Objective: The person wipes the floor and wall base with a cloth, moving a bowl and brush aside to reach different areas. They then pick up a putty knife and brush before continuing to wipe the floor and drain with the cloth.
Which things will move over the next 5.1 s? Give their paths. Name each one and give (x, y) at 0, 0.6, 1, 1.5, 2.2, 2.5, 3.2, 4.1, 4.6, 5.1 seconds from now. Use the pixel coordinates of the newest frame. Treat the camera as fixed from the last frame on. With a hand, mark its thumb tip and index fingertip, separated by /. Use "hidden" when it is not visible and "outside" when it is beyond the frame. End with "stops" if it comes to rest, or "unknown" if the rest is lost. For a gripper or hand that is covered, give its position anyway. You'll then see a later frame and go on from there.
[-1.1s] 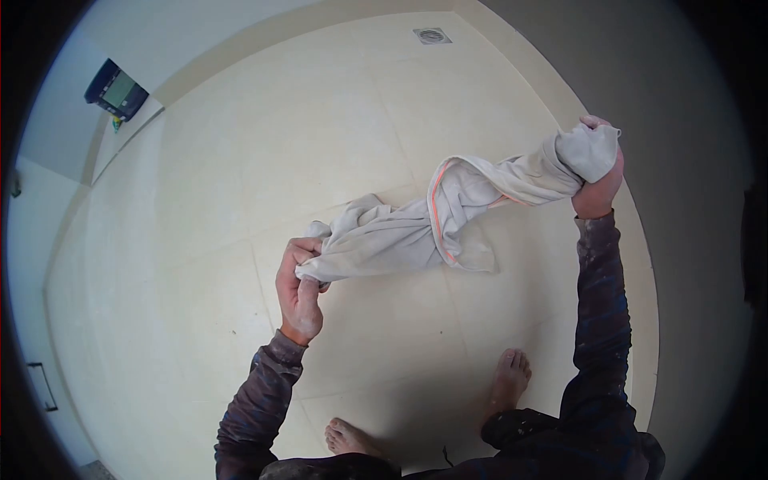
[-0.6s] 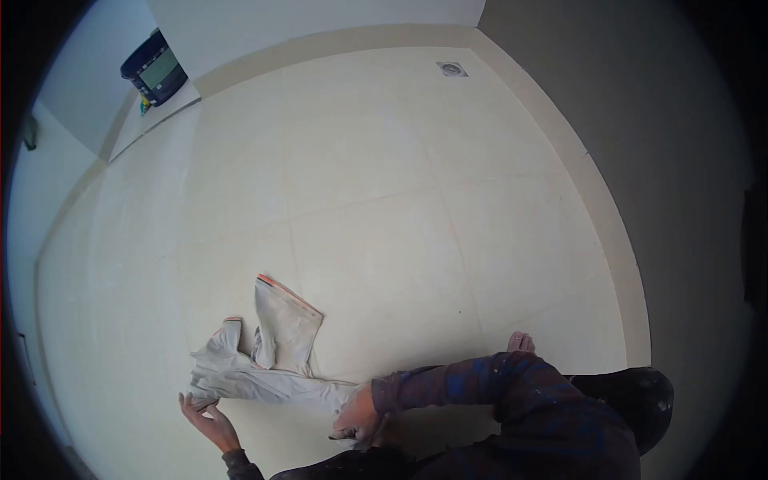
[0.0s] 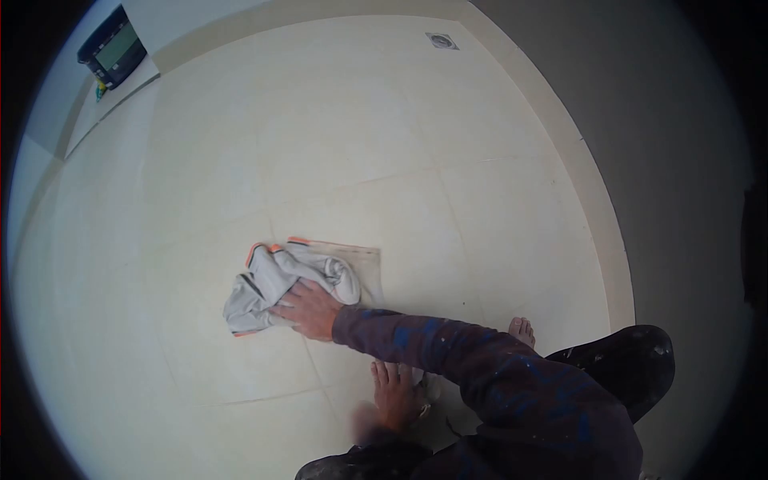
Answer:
light grey cloth with orange trim: (306, 282) (425, 214) (352, 279) (483, 236) (209, 237) (450, 182) (262, 151) (278, 214) (515, 162) (367, 49)
left hand: (419, 381)/(404, 354) (422, 350)/(442, 335) (420, 373)/(431, 351) (446, 346)/(460, 331) (291, 314)/(271, 288) (420, 261)/(425, 234) (265, 291)/(263, 242) (393, 316)/(362, 287) (480, 197)/(486, 179) (400, 99)/(385, 76)
right hand: (297, 325)/(274, 305) (440, 141)/(449, 120) (339, 304)/(327, 278) (467, 208)/(462, 178) (204, 231)/(185, 208) (446, 116)/(445, 102) (254, 107)/(251, 101) (240, 164)/(229, 159) (539, 117)/(545, 113) (331, 56)/(320, 46)

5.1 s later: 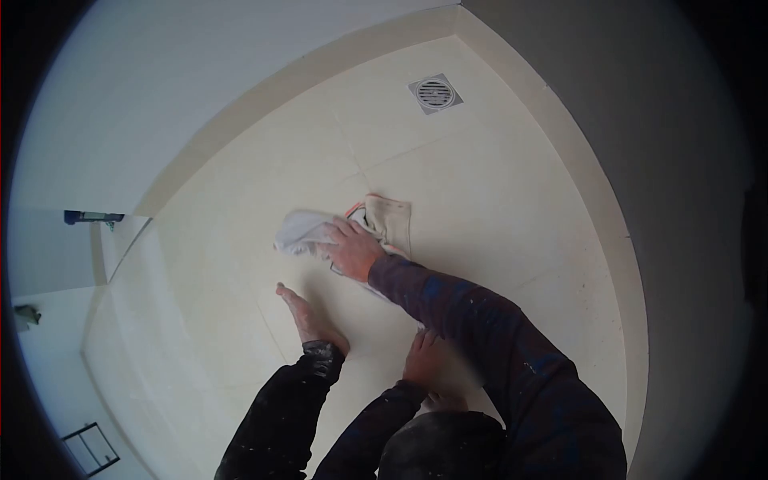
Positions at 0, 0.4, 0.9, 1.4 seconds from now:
light grey cloth with orange trim: (366, 246) (500, 241) (405, 156) (437, 132)
left hand: (397, 329)/(384, 308) (446, 295)/(456, 270) (362, 182)/(347, 167) (362, 185)/(345, 169)
right hand: (338, 253)/(325, 239) (489, 179)/(491, 157) (389, 93)/(399, 76) (426, 57)/(440, 45)

